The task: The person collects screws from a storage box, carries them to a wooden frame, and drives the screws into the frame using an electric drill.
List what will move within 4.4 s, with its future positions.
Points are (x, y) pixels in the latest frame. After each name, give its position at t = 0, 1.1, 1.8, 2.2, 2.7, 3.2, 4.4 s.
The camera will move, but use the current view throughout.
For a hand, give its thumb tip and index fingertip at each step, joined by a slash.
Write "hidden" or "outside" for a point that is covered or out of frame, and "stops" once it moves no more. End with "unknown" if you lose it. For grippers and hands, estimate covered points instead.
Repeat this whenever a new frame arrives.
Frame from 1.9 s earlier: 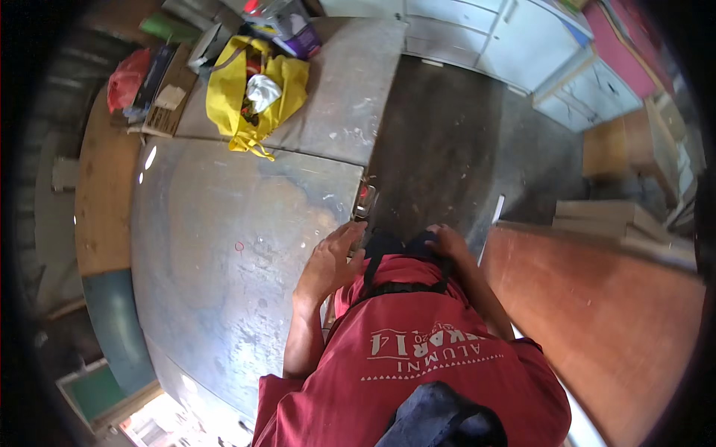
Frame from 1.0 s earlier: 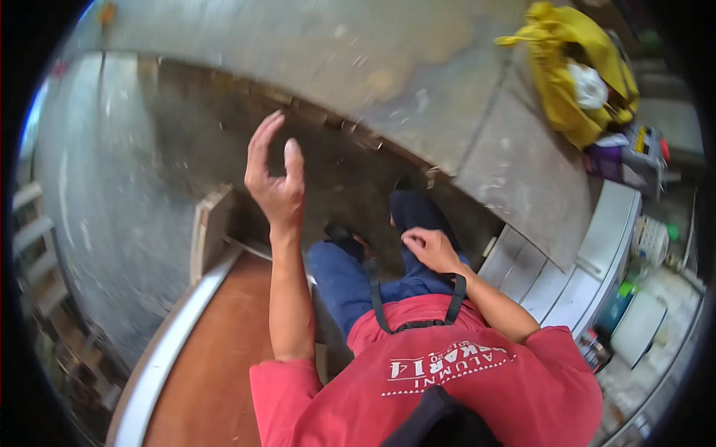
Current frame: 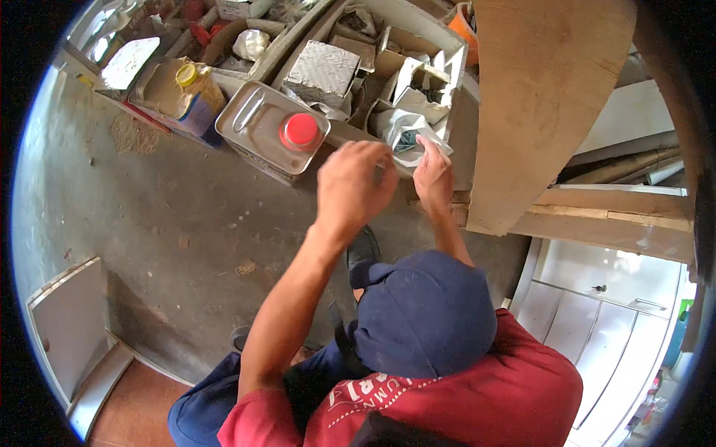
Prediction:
white plastic bag of screws: (411, 136) (404, 134) (407, 127) (395, 127) stops
left hand: (388, 168)/(388, 152) (380, 176)/(384, 138) (373, 166)/(381, 130) (359, 160)/(362, 121) (366, 162)/(375, 142) (373, 161)/(376, 154) (363, 162)/(362, 127)
right hand: (424, 152)/(422, 136) (424, 151)/(424, 138) (428, 132)/(428, 109) (435, 124)/(433, 94) (429, 130)/(437, 108) (433, 131)/(438, 121) (424, 148)/(444, 122)

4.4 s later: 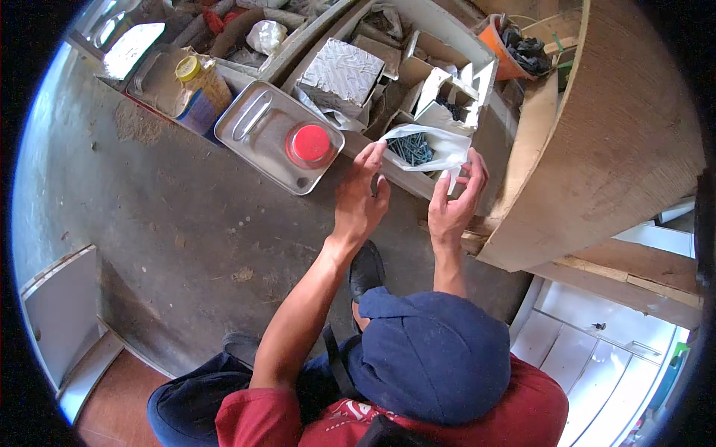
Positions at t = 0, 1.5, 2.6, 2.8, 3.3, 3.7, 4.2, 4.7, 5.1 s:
left hand: (381, 182)/(385, 144) (371, 181)/(375, 155) (372, 189)/(380, 161) stops
right hand: (449, 175)/(475, 150) (443, 154)/(444, 132) (430, 150)/(442, 140) (429, 150)/(441, 140) (429, 150)/(441, 141) (429, 150)/(441, 140) (429, 150)/(441, 138) (442, 138)/(464, 122) (445, 146)/(450, 131)

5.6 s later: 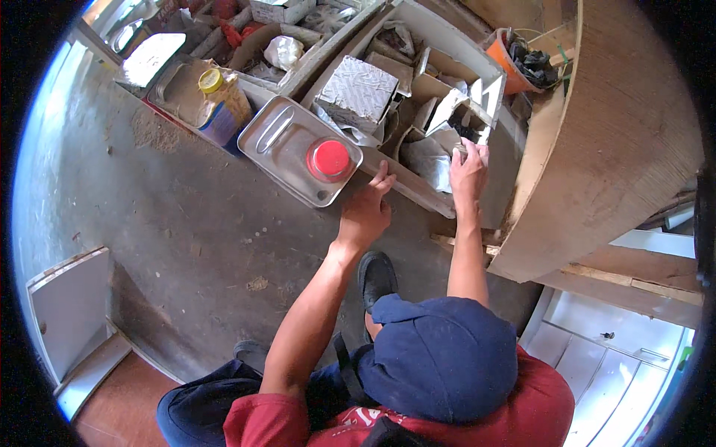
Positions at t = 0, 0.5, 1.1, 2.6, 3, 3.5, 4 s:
small white cardboard box of black screws: (461, 123) (461, 123) (439, 107) stops
small plastic packet of hardware: hidden hidden hidden (469, 89) (457, 73) hidden hidden
left hand: (381, 203)/(393, 178) (382, 203)/(393, 179) (412, 212)/(425, 196) (118, 232)/(114, 220) (116, 229)/(113, 217) (123, 224)/(118, 210) (126, 218)/(121, 205)
right hand: (458, 150)/(466, 140) (459, 148)/(465, 145) (399, 43)/(411, 33) (473, 75)/(478, 85) (463, 67)/(465, 65) (402, 52)/(400, 51) (449, 51)/(444, 41)

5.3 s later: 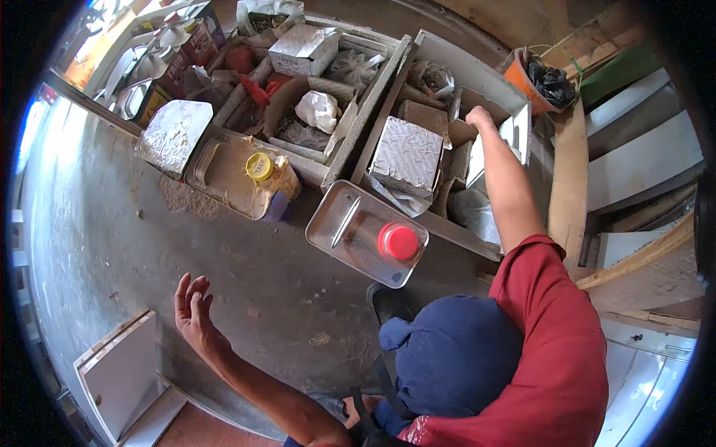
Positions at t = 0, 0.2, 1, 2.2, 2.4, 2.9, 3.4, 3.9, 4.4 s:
handful of long screws: hidden hidden hidden (330, 195) (269, 262) (263, 267) (274, 262) (277, 258) (276, 266)
left hand: (196, 292)/(187, 275) (196, 294)/(187, 276) (195, 292)/(186, 275) (218, 259)/(241, 218) (242, 261)/(263, 221) (246, 261)/(252, 224) (256, 256)/(267, 231) (251, 256)/(262, 224) (251, 261)/(268, 228)
right hand: (469, 120)/(470, 115) (467, 123)/(468, 119) (490, 113)/(489, 108) (348, 171)/(332, 171) (284, 251)/(265, 251) (284, 260)/(269, 256) (291, 256)/(281, 255) (282, 239)/(258, 233) (270, 257)/(275, 245)

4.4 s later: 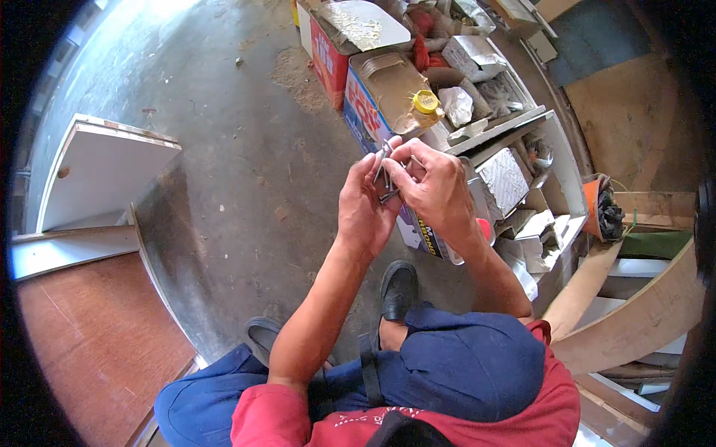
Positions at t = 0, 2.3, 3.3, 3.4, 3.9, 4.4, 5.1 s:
handful of long screws: (385, 175) (250, 187) (288, 170) (291, 169) (299, 163) (316, 176) (313, 169)
left hand: (369, 155)/(399, 145) (233, 173)/(242, 158) (259, 152)/(289, 130) (257, 151)/(290, 128) (264, 151)/(308, 129) (288, 154)/(321, 136) (295, 158)/(322, 134)
right hand: (392, 164)/(399, 160) (294, 193)/(292, 185) (338, 161)/(320, 152) (337, 165)/(325, 155) (312, 187)/(305, 176) (331, 160)/(324, 165) (318, 184)/(331, 181)

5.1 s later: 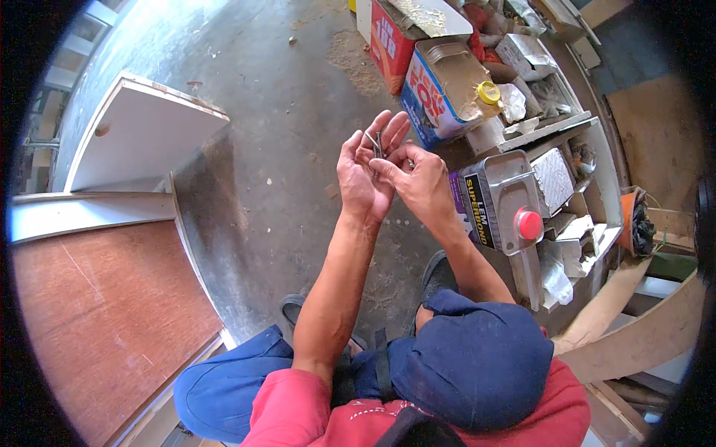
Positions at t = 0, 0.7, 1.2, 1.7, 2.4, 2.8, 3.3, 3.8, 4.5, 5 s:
handful of long screws: (376, 146) (383, 152) (384, 158) (367, 158) (409, 164) (457, 175) hidden hidden hidden hidden
left hand: (359, 133)/(387, 113) (378, 133)/(394, 118) (369, 131)/(395, 117) (356, 136)/(368, 115) (422, 141)/(399, 96) (478, 162)/(419, 66) (380, 101)/(363, 60) (329, 63)/(335, 41) unknown
right hand: (380, 161)/(392, 161) (396, 152)/(398, 147) (432, 134)/(424, 156) (410, 148)/(404, 174) (402, 159)/(394, 160) (450, 159)/(446, 154) (615, 214)/(603, 218) (591, 217)/(580, 220) (554, 253)/(545, 289) unknown

